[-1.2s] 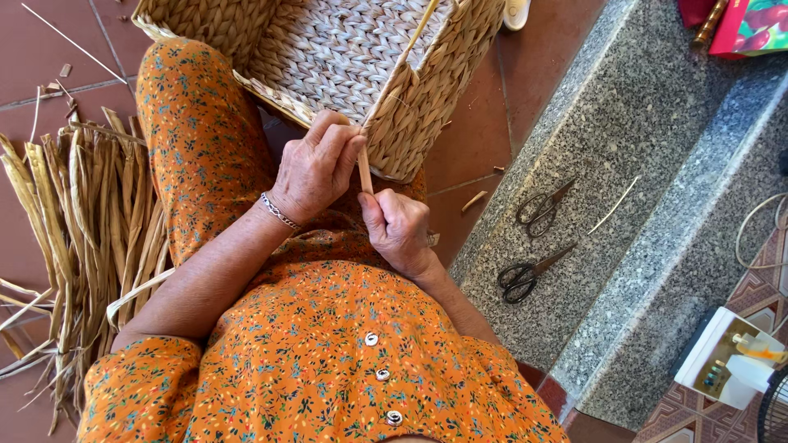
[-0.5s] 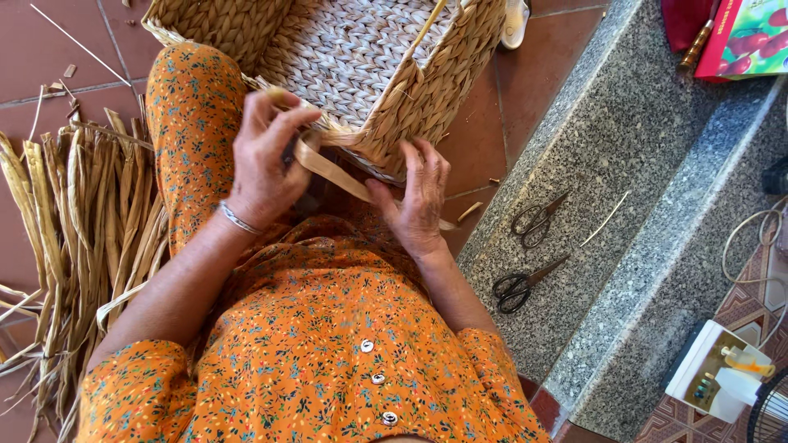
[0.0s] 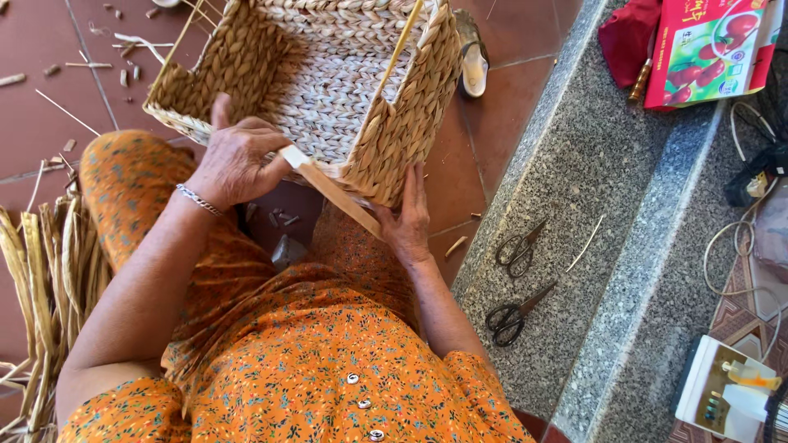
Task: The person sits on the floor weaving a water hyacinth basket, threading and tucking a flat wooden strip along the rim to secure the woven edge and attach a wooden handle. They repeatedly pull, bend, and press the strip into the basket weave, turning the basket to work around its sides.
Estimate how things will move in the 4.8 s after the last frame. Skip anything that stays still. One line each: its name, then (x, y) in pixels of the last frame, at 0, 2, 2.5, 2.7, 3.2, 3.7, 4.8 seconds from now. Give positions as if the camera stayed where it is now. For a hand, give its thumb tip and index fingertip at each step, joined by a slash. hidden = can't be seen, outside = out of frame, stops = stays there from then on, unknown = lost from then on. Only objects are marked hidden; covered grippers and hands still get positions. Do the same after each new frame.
woven rectangular basket: (318, 89) (298, 126) (299, 126) (306, 129) (302, 125) (301, 125) (294, 117)
long flat tan strip: (330, 188) hidden (317, 4) (328, 16) (374, 12) (372, 13) (418, 181)
right hand: (370, 201)/(414, 161) (419, 81)/(428, 58) (412, 80)/(419, 63) (413, 83)/(427, 70) (411, 86)/(425, 91) (411, 91)/(423, 86) (432, 303)/(438, 307)

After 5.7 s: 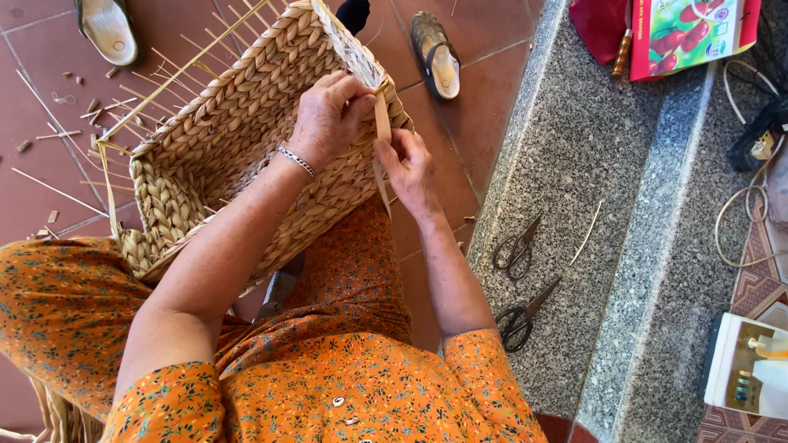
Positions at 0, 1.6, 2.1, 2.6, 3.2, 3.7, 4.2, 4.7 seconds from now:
woven rectangular basket: (265, 154) (274, 163) (268, 162) (274, 161) (267, 162) stops
long flat tan strip: (383, 133) (378, 57) hidden hidden (347, 50) (346, 42) (368, 45) (369, 41)
left hand: (372, 100)/(363, 99) (347, 8)/(351, 17) unknown
right hand: (378, 143)/(387, 145) (397, 97)/(393, 81) (391, 95)/(399, 94) (401, 97)/(409, 90) (386, 101)/(398, 91) (384, 103)/(402, 105) (383, 102)/(395, 103) (381, 104)/(394, 100)

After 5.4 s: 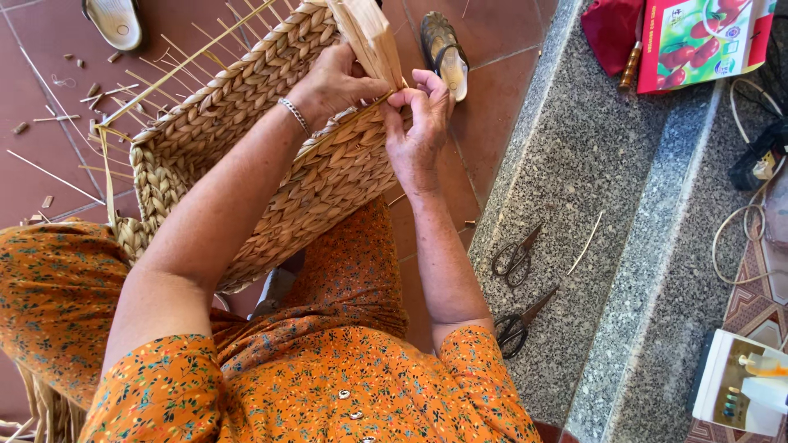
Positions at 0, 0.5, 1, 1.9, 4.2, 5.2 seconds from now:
long flat tan strip: (373, 37) (394, 115) (401, 209) (383, 143) (297, 55) (311, 57)
left hand: (389, 90)/(386, 70) (386, 102)/(374, 104) (384, 100)/(382, 90) (374, 106)/(366, 104) outside (367, 115)/(366, 87)
right hand: (384, 104)/(396, 103) (417, 219)/(418, 221) (429, 341)/(422, 339) (379, 158)/(384, 173) (381, 121)/(399, 72) (374, 118)/(411, 82)

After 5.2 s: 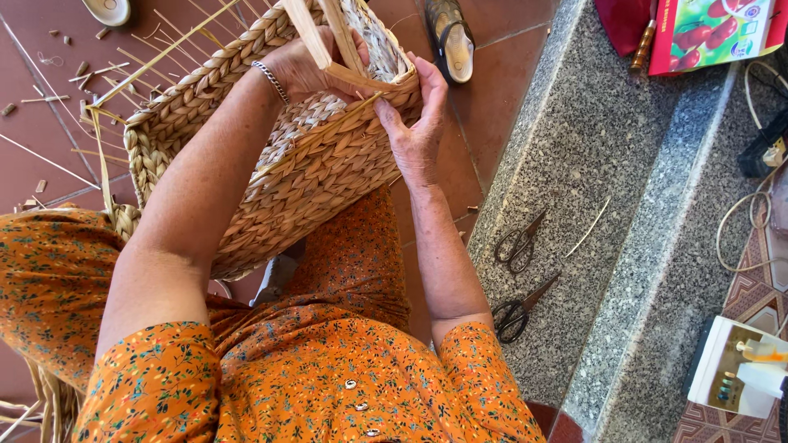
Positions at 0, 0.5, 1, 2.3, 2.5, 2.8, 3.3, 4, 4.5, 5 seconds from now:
long flat tan strip: (310, 34) (304, 35) (295, 41) (375, 129) (373, 143) (372, 146) (362, 124) hidden hidden (299, 42)
left hand: (370, 97)/(369, 67) (374, 78)/(374, 67) (377, 84)/(379, 76) (366, 88)/(359, 85) (370, 91)/(355, 93) (370, 93)/(358, 85) (361, 84)/(362, 88) unknown
right hand: (377, 100)/(416, 62) (373, 102)/(390, 97) (370, 115)/(386, 124) (380, 161)/(385, 146) (371, 169)/(372, 183) (370, 176)/(376, 196) (381, 127)/(388, 117) (367, 86)/(388, 64) (366, 110)/(407, 51) (365, 107)/(407, 51)

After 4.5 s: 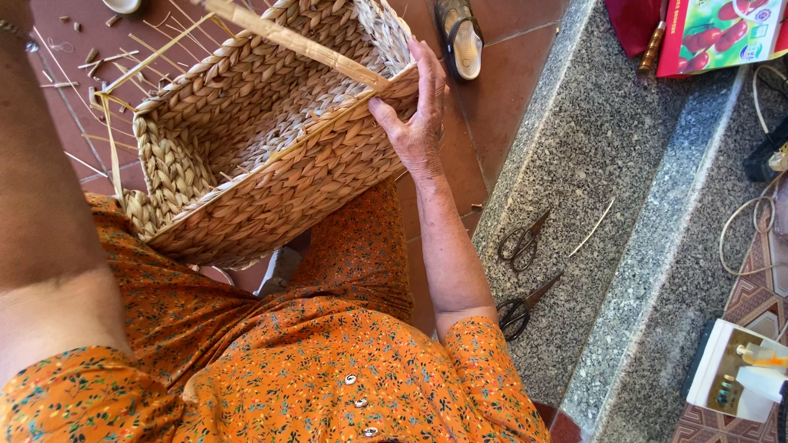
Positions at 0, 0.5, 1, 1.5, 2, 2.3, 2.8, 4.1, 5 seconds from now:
woven rectangular basket: (273, 133) (278, 130) (280, 132) (280, 133) (282, 129) (284, 130) (281, 131) (282, 126) (284, 120)
long flat tan strip: hidden (309, 34) (333, 38) (325, 44) (340, 45) (316, 44) (321, 45) (386, 162) (372, 153)
right hand: (374, 104)/(418, 45) (374, 100)/(418, 46) (378, 101)/(421, 46) (372, 100)/(419, 45) (366, 100)/(422, 39) (372, 109)/(404, 94) (371, 106)/(382, 110) (401, 191)/(406, 159) (393, 157)/(381, 156)

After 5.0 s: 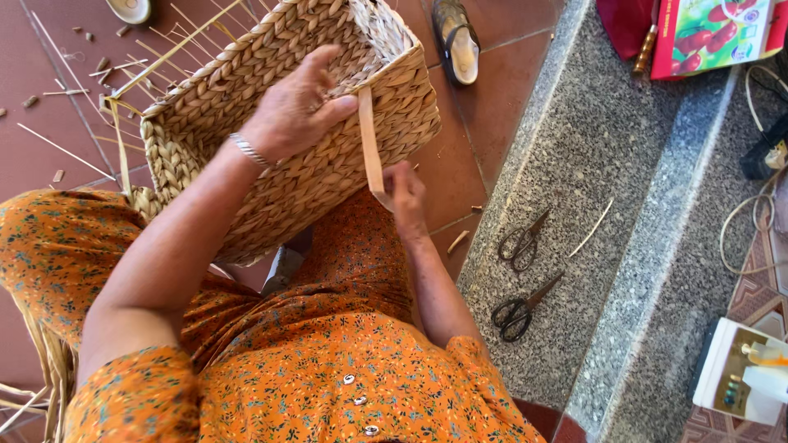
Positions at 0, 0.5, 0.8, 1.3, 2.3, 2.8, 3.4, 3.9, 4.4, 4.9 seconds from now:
woven rectangular basket: (286, 123) (289, 122) (278, 119) (279, 114) (277, 134) stops
long flat tan strip: (372, 154) (376, 132) (376, 132) (359, 132) hidden hidden (326, 35) (332, 38) (327, 36) (338, 39)
left hand: (350, 109)/(336, 68) (308, 132)/(298, 140) (301, 121)/(297, 101) (349, 102)/(347, 36) unknown
right hand: (393, 159)/(381, 158) (409, 127)/(407, 125) (389, 122)/(384, 117) (351, 205)/(364, 216) (342, 54)/outside (337, 71)/(405, 2) (339, 69)/outside (334, 69)/outside stops

